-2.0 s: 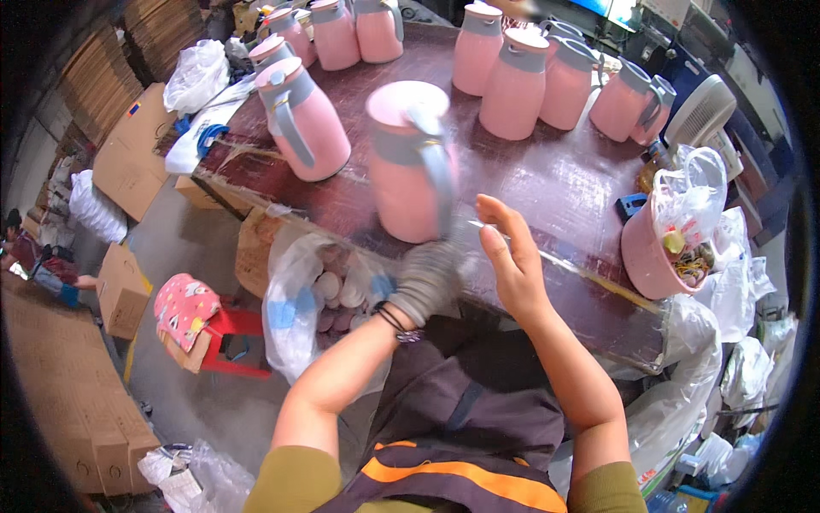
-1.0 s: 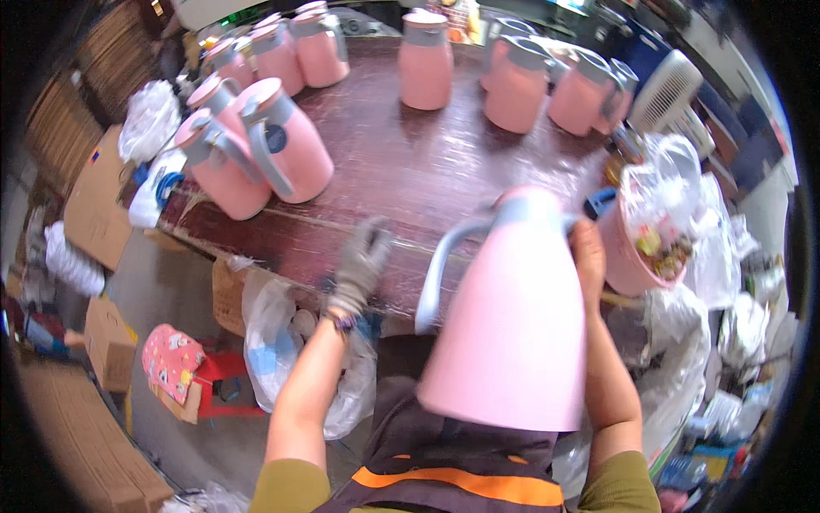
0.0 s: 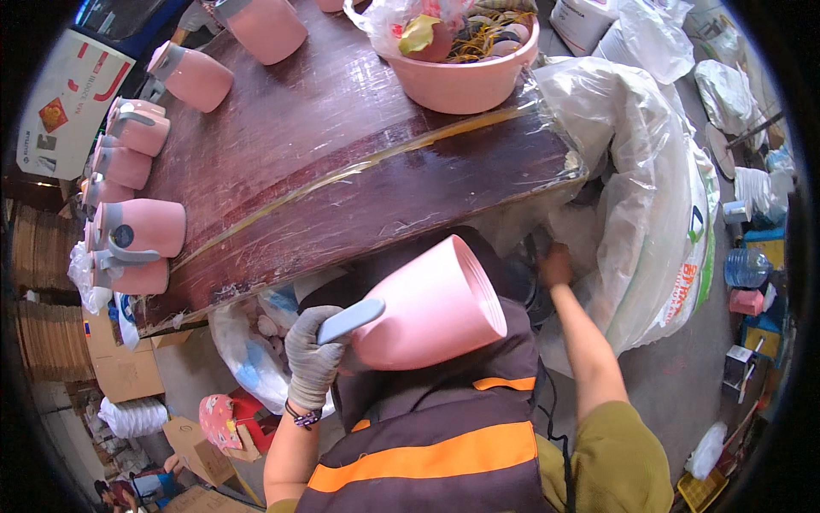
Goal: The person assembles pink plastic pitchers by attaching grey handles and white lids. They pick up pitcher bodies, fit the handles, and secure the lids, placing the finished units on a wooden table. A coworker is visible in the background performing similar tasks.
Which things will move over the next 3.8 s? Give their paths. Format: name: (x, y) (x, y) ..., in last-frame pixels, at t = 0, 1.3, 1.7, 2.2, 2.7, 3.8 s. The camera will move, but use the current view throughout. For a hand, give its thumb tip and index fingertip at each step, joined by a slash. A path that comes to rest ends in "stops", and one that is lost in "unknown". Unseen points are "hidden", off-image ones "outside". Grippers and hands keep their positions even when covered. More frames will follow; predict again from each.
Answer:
pink lidded pitcher: (416, 312) (388, 330) (381, 338) (384, 350) (371, 374) (217, 245)
grey round pitcher base: hidden (481, 278) (452, 297) (472, 329) (450, 371) hidden
left hand: (353, 327)/(338, 315) (378, 373)/(370, 358) (354, 357)/(345, 342) (342, 352)/(339, 332) (329, 378)/(332, 363) (168, 316)/(158, 284)
right hand: (538, 255)/(551, 247) (500, 286)/(492, 269) (471, 349)/(469, 324) (477, 333)/(465, 304) (476, 388)/(432, 379) (525, 57)/(526, 54)

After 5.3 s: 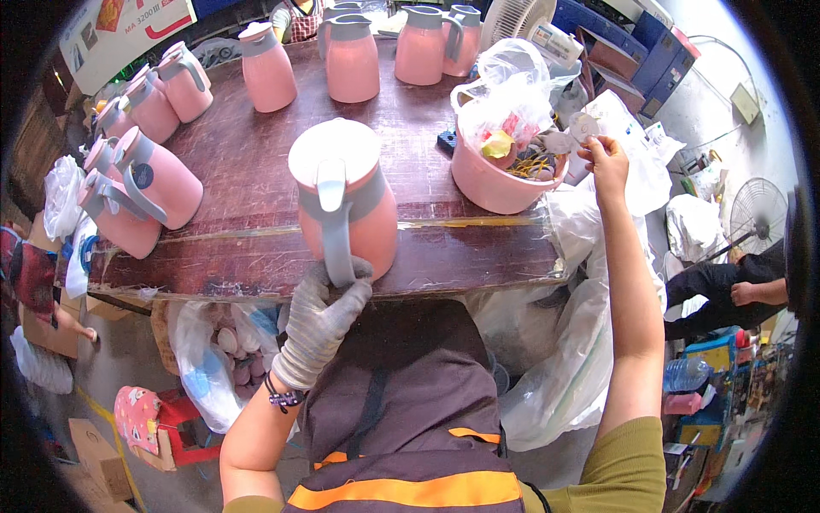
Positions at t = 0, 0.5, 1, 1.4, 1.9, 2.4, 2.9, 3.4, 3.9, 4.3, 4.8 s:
pink lidded pitcher: (346, 203) (338, 211) (337, 213) (333, 211) (333, 208) (333, 208) (333, 208) (333, 208) (333, 208) (316, 233) (249, 219)
round white tag with gold string: (583, 128) (517, 124) (522, 125) (424, 131) (391, 272) (386, 276) (399, 236) (384, 237) (346, 255) (245, 239) (207, 205)
left hand: (363, 284)/(364, 267) (330, 272)/(356, 270) (324, 260)/(353, 261) (344, 271)/(356, 264) (351, 269)/(355, 256) (337, 263)/(344, 262) (276, 277)/(292, 266) (284, 271)/(285, 220) (347, 283)/(326, 234) (221, 238)/(220, 231) (355, 302)/(341, 273)
right hand: (590, 135)/(590, 137) (531, 134)/(529, 123) (537, 135)/(531, 131) (438, 137)/(434, 139) (391, 269)/(395, 260) (389, 273)/(390, 268) (410, 254)/(405, 247) (390, 243)/(384, 236) (372, 267)/(366, 251) (389, 274)/(374, 283) (284, 273)/(278, 249)

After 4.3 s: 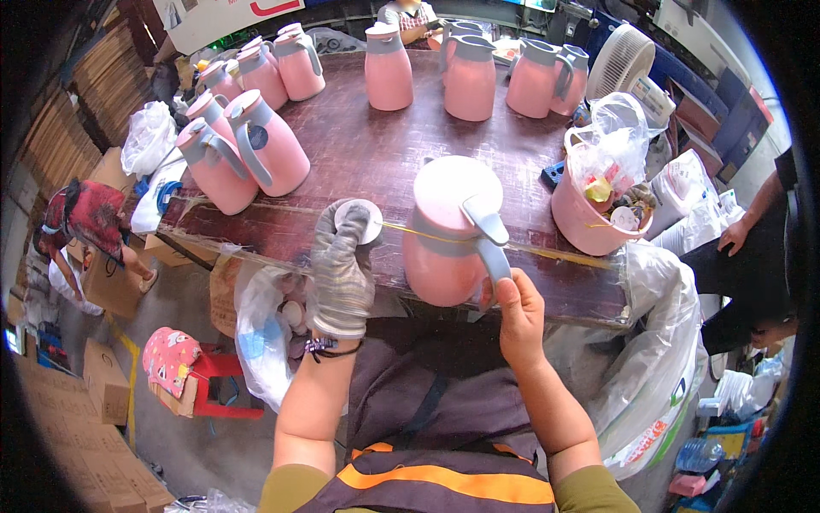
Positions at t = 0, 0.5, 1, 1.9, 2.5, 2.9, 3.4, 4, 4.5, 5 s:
pink lidded pitcher: (451, 231) (378, 203) (313, 147) stops
pink lidless pitcher: (469, 80) (469, 80) (469, 80) (496, 97) (633, 209) (698, 277) (728, 314) (741, 333) (741, 326) hidden
round white tag with gold string: (360, 221) (330, 179) (301, 137) stops
left hand: (356, 212)/(355, 206) (454, 303)/(447, 273) (368, 231)/(355, 210) (370, 225)/(362, 212) (377, 242)/(368, 228) (371, 242)/(364, 226) stops
right hand: (505, 281)/(485, 288) (407, 259)/(403, 236) (477, 134)/(483, 115) (572, 130)/(542, 125) (632, 287)/(594, 252) (673, 351)/(666, 319) (686, 391)/(692, 360) (694, 397)/(708, 371) (695, 399)/(708, 368) (707, 370)/(721, 358)

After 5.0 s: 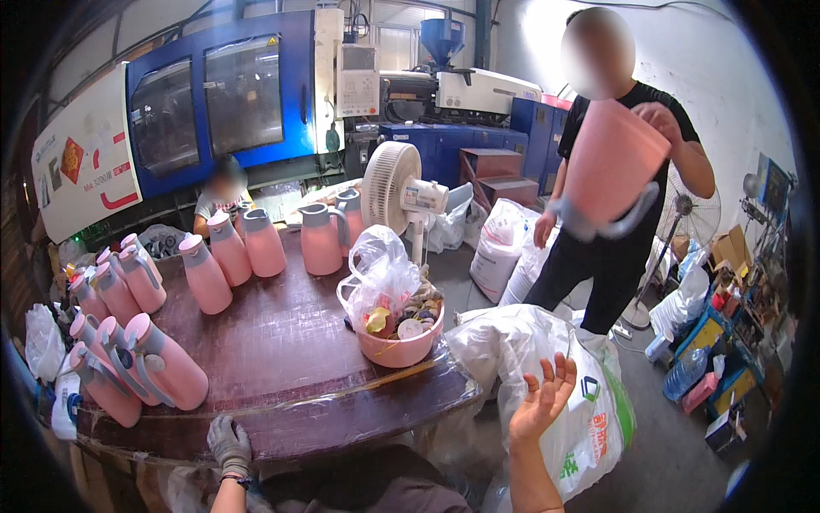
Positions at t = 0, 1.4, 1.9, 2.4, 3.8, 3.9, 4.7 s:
right hand: (550, 385)/(570, 359) (475, 402)/(476, 401) (463, 408)/(462, 411) (446, 418)/(445, 417) (391, 447)/(384, 444) (390, 447)/(383, 445) (387, 453)/(380, 448)

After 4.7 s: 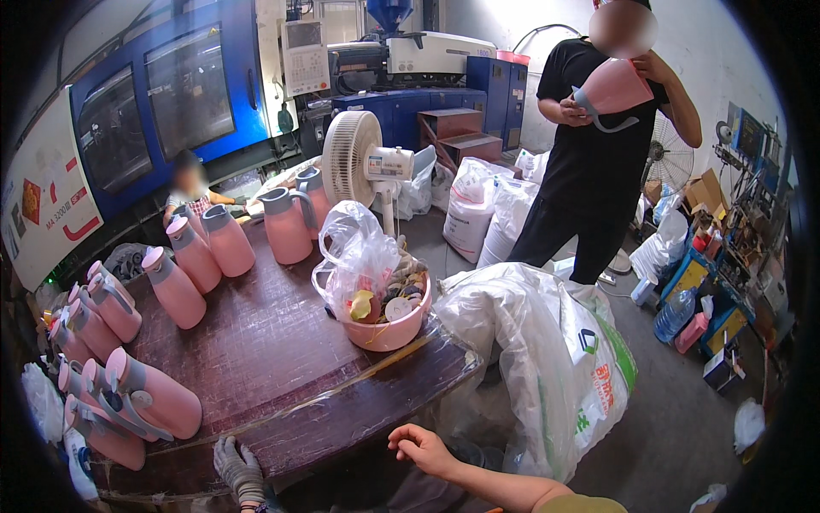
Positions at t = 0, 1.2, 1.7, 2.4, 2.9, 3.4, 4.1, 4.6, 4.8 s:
pink lidless pitcher: (612, 90) (612, 90) (612, 90) (612, 90) (339, 308) (332, 326) (407, 512) outside (356, 505)
left hand: (243, 451)/(231, 441) (244, 451)/(232, 442) (245, 453)/(232, 442) (246, 448)/(235, 439) (239, 448)/(231, 441) (240, 448)/(233, 441) (328, 456)/(336, 440) (284, 485)/(293, 477) (273, 487)/(283, 478)
right hand: (398, 443)/(389, 439) (397, 452)/(388, 453) (394, 454)/(385, 456) (411, 438)/(403, 441) (300, 348)/(295, 311) (282, 344)/(289, 315) (382, 429)/(358, 446) (477, 453)/(478, 448) (476, 468)/(474, 462)

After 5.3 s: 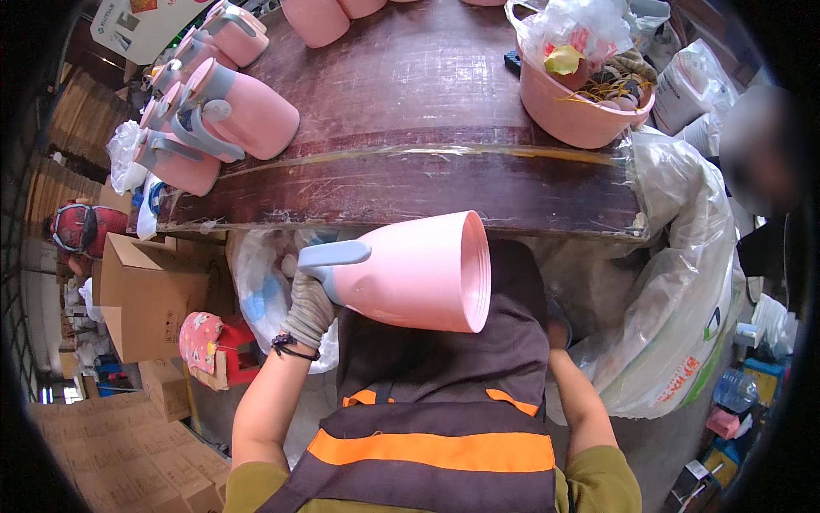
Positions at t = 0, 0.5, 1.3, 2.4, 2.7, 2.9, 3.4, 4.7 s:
pink lidless pitcher: (407, 272) (410, 276) (421, 285) (391, 288) (374, 289) (381, 303) (488, 334) (475, 349)
grey round pitcher base: hidden (549, 281) (504, 265) (474, 267) (435, 280) (443, 314) (492, 333) hidden
left hand: (304, 254)/(337, 246) (314, 259)/(349, 252) (302, 289)/(315, 255) (304, 321)/(301, 278) (308, 302)/(315, 268) (280, 269)/(295, 257) (266, 243)/(306, 215) (335, 387)/(344, 359)
right hand: (544, 323)/(546, 320) (554, 330)/(564, 309) (501, 310)/(499, 296) (479, 261)/(466, 274) (415, 340)/(417, 310) (445, 347)/(438, 303) (501, 333)/(501, 306) (393, 381)/(395, 341)

